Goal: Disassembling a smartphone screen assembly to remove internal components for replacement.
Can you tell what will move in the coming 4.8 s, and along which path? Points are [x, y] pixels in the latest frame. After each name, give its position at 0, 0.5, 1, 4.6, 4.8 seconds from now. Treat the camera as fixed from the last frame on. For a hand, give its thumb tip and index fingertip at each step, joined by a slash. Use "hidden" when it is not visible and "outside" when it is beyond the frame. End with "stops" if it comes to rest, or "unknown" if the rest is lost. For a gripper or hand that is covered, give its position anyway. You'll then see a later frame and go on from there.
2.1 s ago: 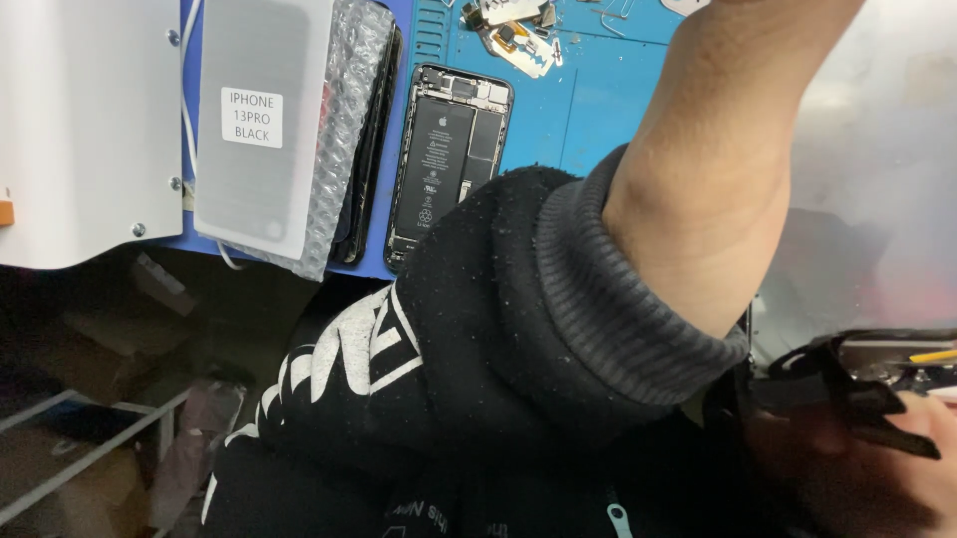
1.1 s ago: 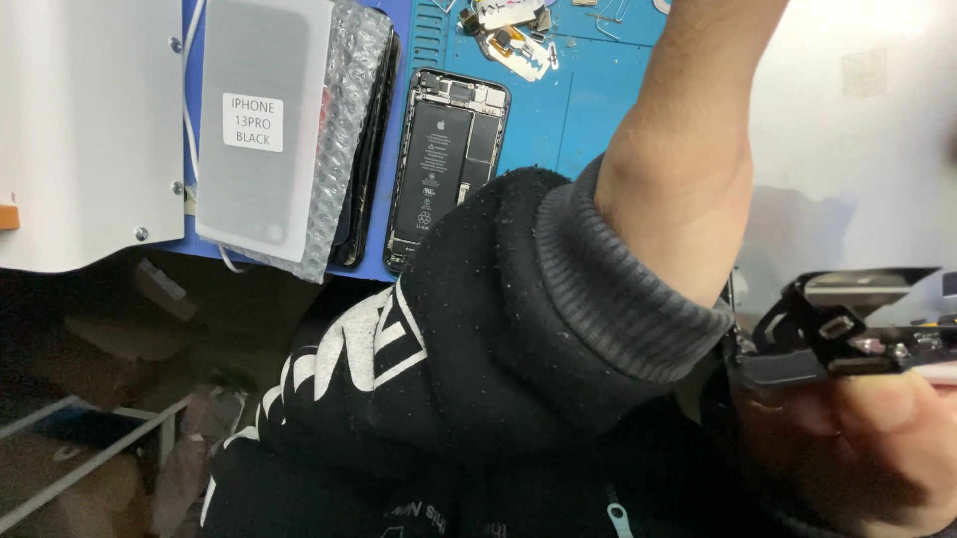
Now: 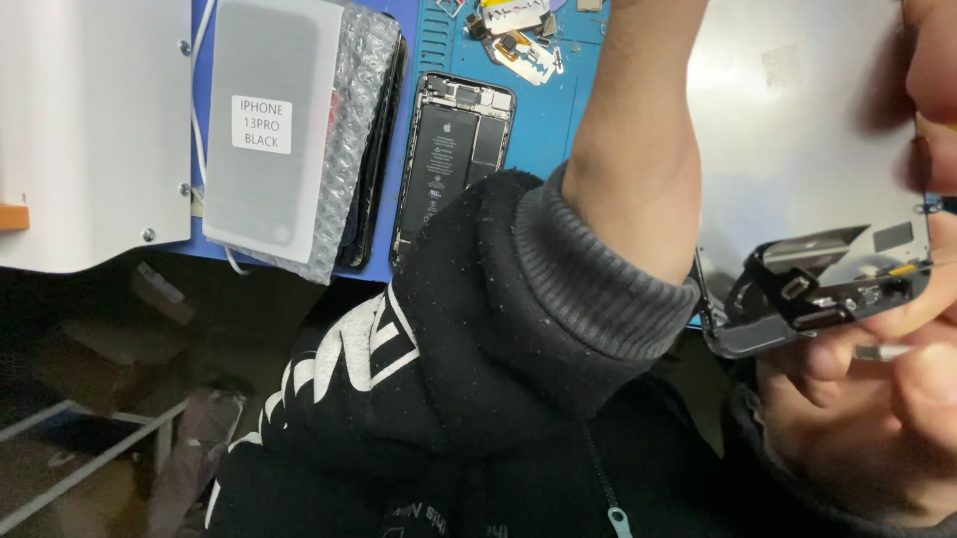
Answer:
phone screen assembly with metal backplate: [800, 134] [843, 134] [610, 215] [625, 232] [631, 210]
left hand: [488, 158]/[485, 121] [615, 167]/[588, 73] [699, 215]/[671, 112] [676, 227]/[665, 144] [674, 206]/[660, 129]

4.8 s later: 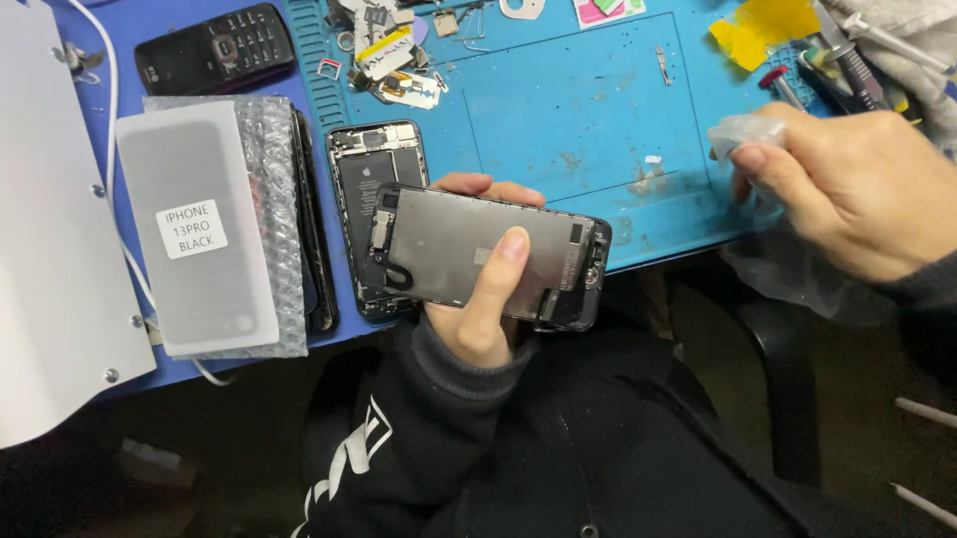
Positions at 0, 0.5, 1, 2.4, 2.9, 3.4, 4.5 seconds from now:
phone screen assembly with metal backplate: [487, 257] [492, 263] [495, 264] [486, 302] [498, 295] [507, 268] [518, 254]
clear plastic spray bottle: [808, 232] [838, 212] [845, 192] hidden hidden outside outside
thin syringe with yellow needle hub: [902, 45] [902, 45] [902, 45] [902, 45] [902, 45] [902, 45] [934, 158]
left hand: [515, 243]/[485, 182] [524, 248]/[493, 193] [528, 248]/[498, 195] [513, 293]/[491, 236] [531, 291]/[502, 226] [549, 254]/[494, 188] [560, 245]/[483, 180]
right hand: [748, 151]/[735, 159] [779, 119]/[770, 123] [762, 115]/[759, 114] unknown

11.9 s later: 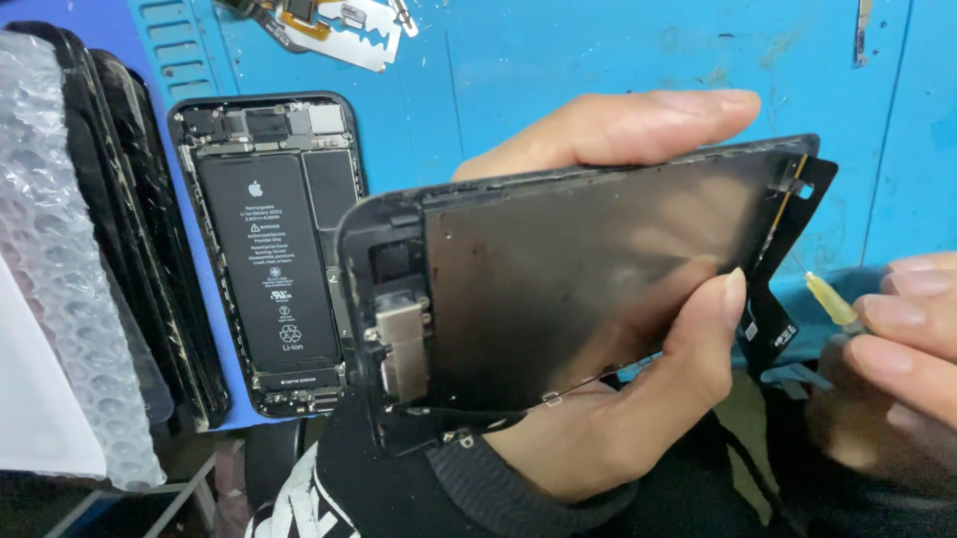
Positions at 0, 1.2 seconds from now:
phone screen assembly with metal backplate: [583, 284] [603, 279]
left hand: [707, 293]/[673, 168] [792, 293]/[716, 113]
right hand: [824, 371]/[878, 356] [838, 332]/[865, 326]

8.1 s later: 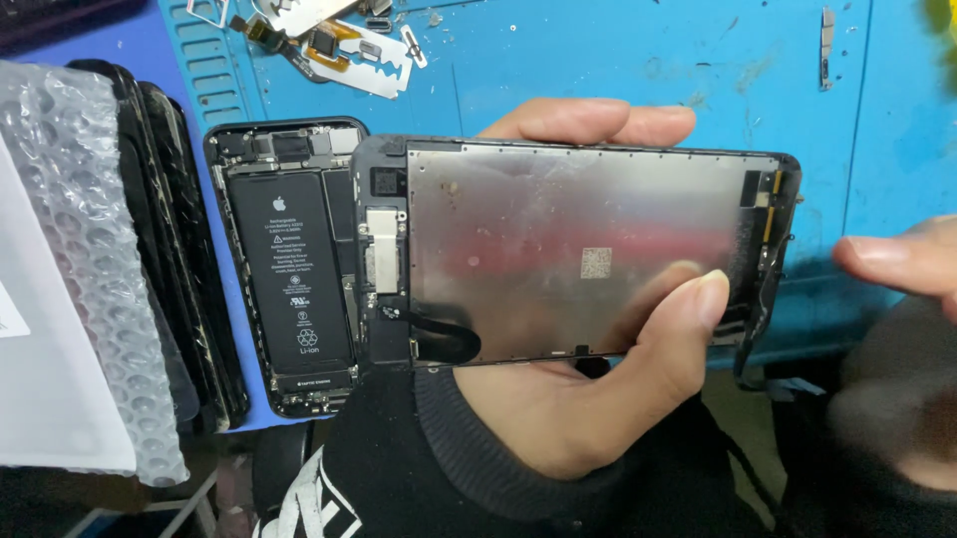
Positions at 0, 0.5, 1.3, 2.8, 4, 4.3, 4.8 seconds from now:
phone screen assembly with metal backplate: [576, 251] [583, 280] [586, 248] [590, 243] [594, 263] [592, 257] [599, 259]
left hand: [694, 317]/[598, 179] [722, 311]/[658, 141] [692, 305]/[636, 184] [692, 321]/[648, 180] [700, 326]/[634, 189] [705, 329]/[649, 212] [702, 329]/[641, 201]
right hand: [927, 411]/[879, 305] [867, 386]/[850, 309] [894, 382]/[892, 318] unknown

